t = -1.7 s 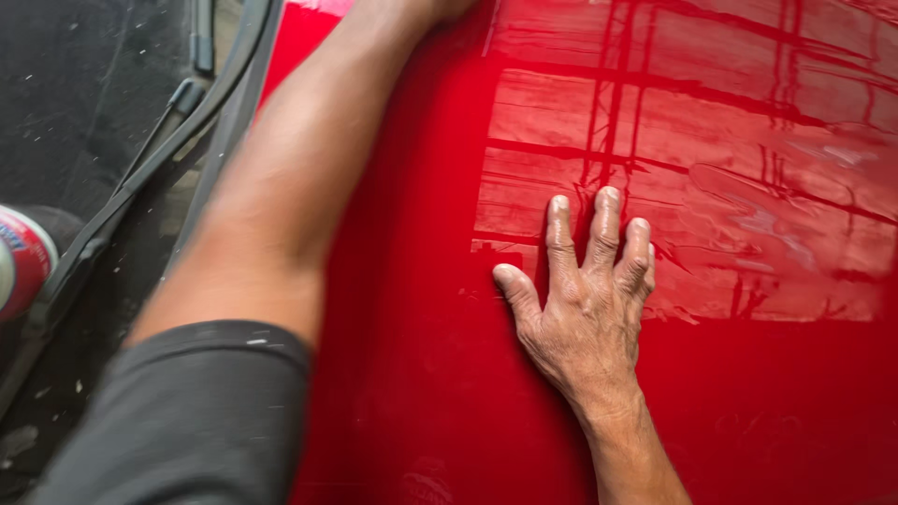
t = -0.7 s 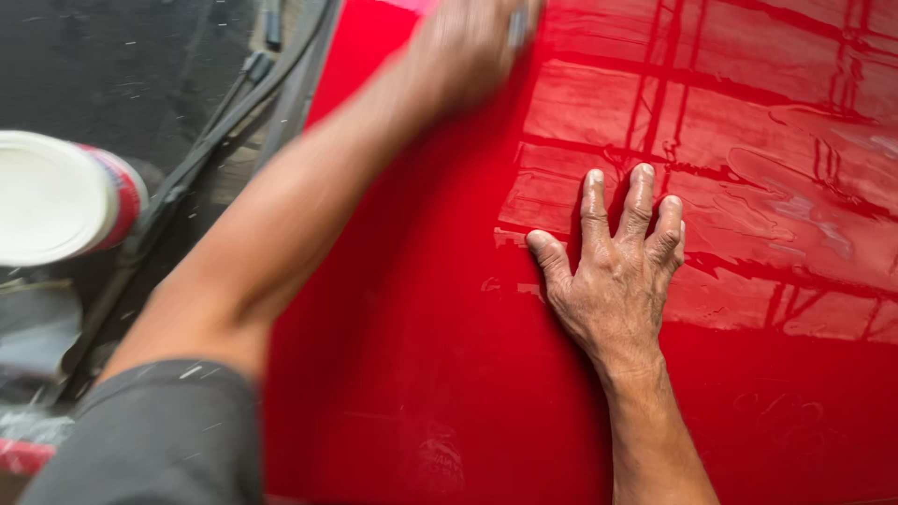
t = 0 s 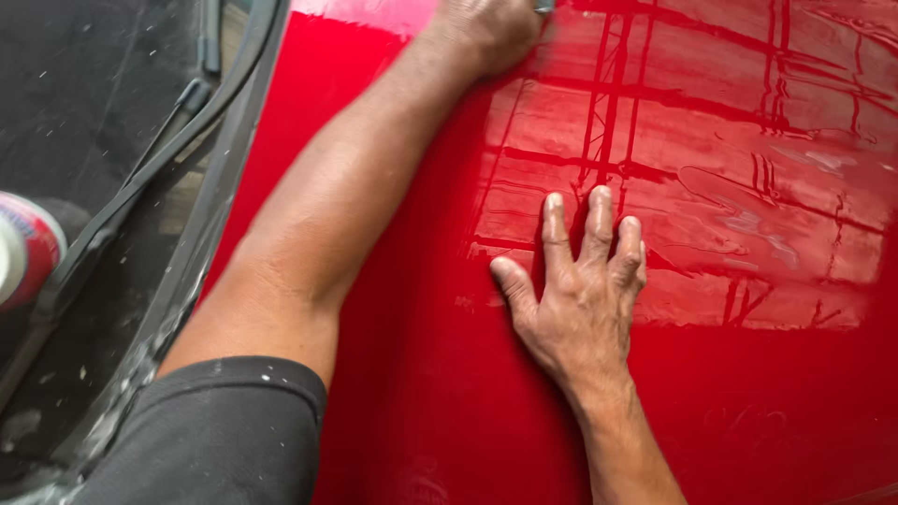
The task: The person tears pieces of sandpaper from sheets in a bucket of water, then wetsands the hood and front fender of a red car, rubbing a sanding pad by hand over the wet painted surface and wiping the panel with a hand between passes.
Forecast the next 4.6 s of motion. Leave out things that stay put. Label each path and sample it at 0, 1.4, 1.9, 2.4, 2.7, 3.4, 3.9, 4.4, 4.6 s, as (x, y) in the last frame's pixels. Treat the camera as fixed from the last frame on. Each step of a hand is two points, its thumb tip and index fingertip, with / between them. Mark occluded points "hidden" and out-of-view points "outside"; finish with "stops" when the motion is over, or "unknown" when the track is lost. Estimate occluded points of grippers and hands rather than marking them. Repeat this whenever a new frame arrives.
grey sandpaper sanding pad: (539, 6) (303, 122) (211, 364) (352, 108) (187, 497) (315, 491) (675, 448) (726, 436) (686, 478)
left hand: (526, 21)/(532, 14) (313, 119)/(315, 80) (229, 349)/(228, 297) (322, 172)/(344, 124) (233, 483)/(258, 433) (334, 500)/(387, 482) (643, 451)/(731, 457) (701, 450)/(760, 444) (659, 477)/(723, 482)
right hand: (496, 265)/(555, 204) (490, 269)/(548, 205) (494, 257)/(551, 198) (502, 262)/(559, 206) (495, 244)/(554, 183) outside/(774, 487) outside/(781, 486) outside/(781, 493) outside/(790, 499)

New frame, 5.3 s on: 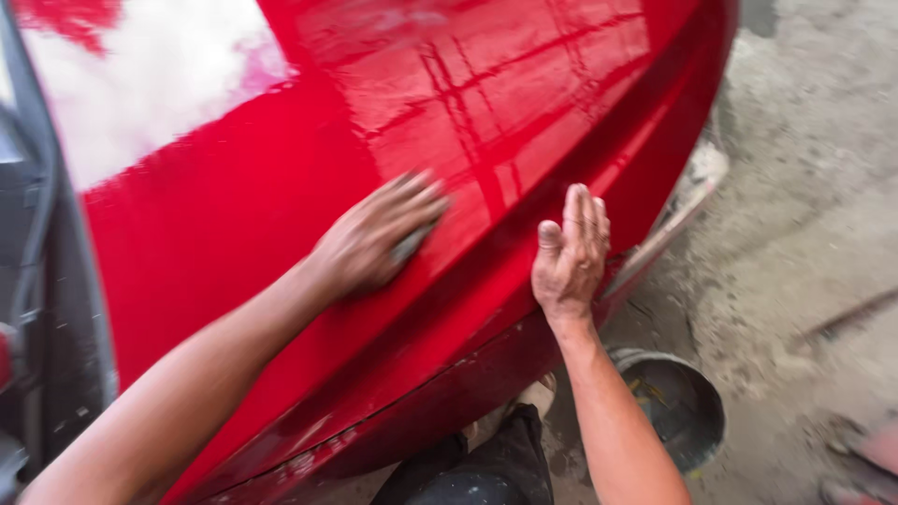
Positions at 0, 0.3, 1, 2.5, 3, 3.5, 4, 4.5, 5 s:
grey sandpaper sanding pad: (408, 231) (316, 255) (252, 248) (432, 48) (235, 238) (380, 167) (531, 110) (409, 263) (410, 293)
left hand: (425, 232)/(447, 200) (333, 249)/(345, 211) (278, 235)/(284, 197) (433, 46)/(437, 38) (261, 220)/(269, 190) (398, 165)/(413, 137) (540, 123)/(547, 93) (423, 271)/(445, 241) (419, 299)/(458, 258)
right hand: (544, 222)/(576, 186) (534, 222)/(570, 189) (529, 225)/(566, 194) (532, 235)/(573, 202) (527, 234)/(566, 200) (535, 229)/(574, 196) (534, 232)/(575, 201) (528, 228)/(567, 196) (538, 224)/(572, 192)

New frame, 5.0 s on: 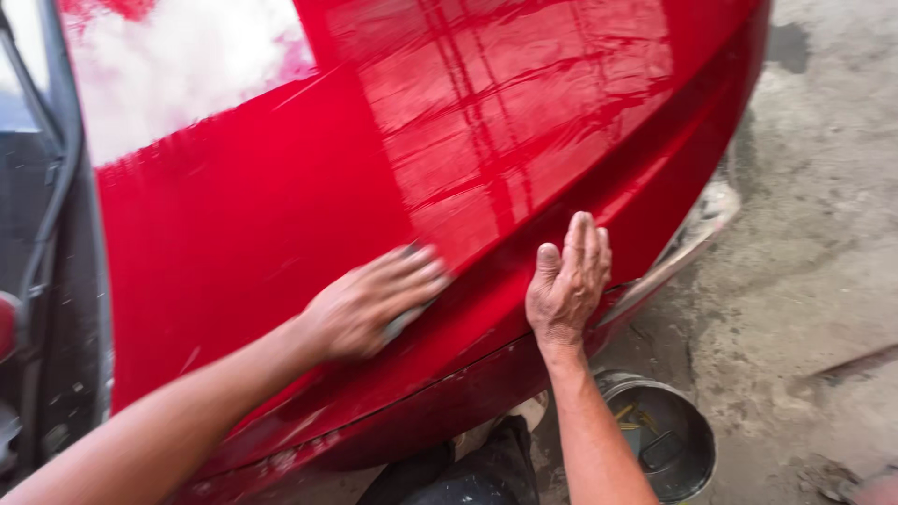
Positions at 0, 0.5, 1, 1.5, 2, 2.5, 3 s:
grey sandpaper sanding pad: (406, 302) (577, 150) (372, 263) (278, 323) (553, 120) (276, 280) (262, 330)
left hand: (414, 309)/(458, 271) (577, 178)/(586, 151) (383, 268)/(398, 227) (313, 309)/(328, 268) (547, 151)/(555, 119) (279, 279)/(297, 240) (284, 319)/(273, 275)
right hand: (543, 244)/(582, 214) (551, 241)/(587, 211) (545, 242)/(584, 213) (541, 239)/(585, 208) (549, 237)/(592, 210) (547, 241)/(593, 212) (564, 242)/(602, 219)

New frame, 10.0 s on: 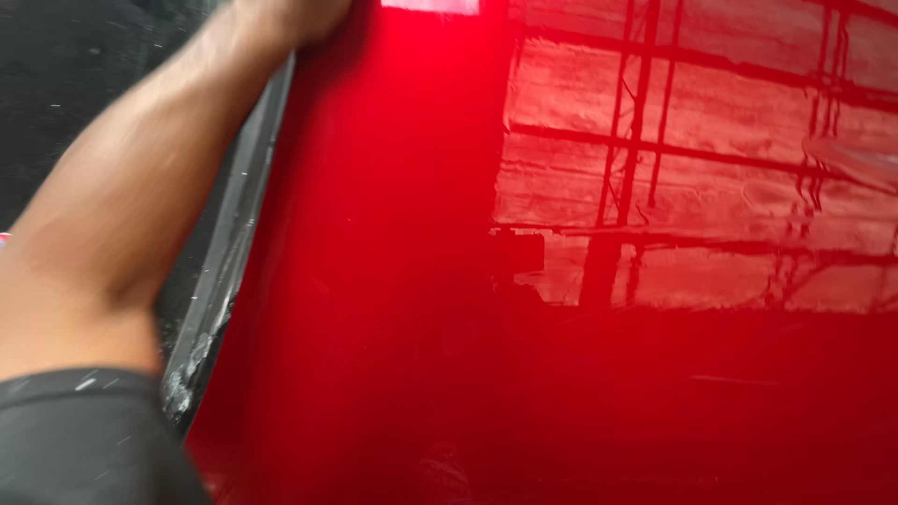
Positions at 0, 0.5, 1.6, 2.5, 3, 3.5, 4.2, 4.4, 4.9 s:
grey sandpaper sanding pad: hidden hidden outside outside outside outside outside outside (624, 475)

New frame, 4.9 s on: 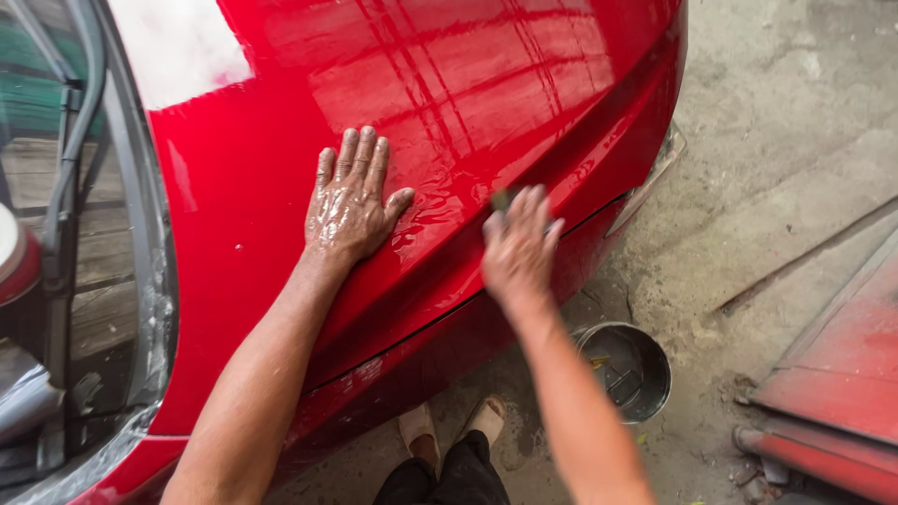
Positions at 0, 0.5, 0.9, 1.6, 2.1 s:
grey sandpaper sanding pad: (511, 210) (478, 244) (490, 247) (526, 217) (627, 84)
left hand: (412, 191)/(380, 138) (414, 194)/(383, 142) (416, 197)/(384, 143) (418, 204)/(385, 148) (403, 202)/(362, 150)
right hand: (497, 214)/(532, 189) (469, 252)/(500, 220) (482, 251)/(510, 219) (510, 227)/(531, 198) (622, 86)/(639, 75)

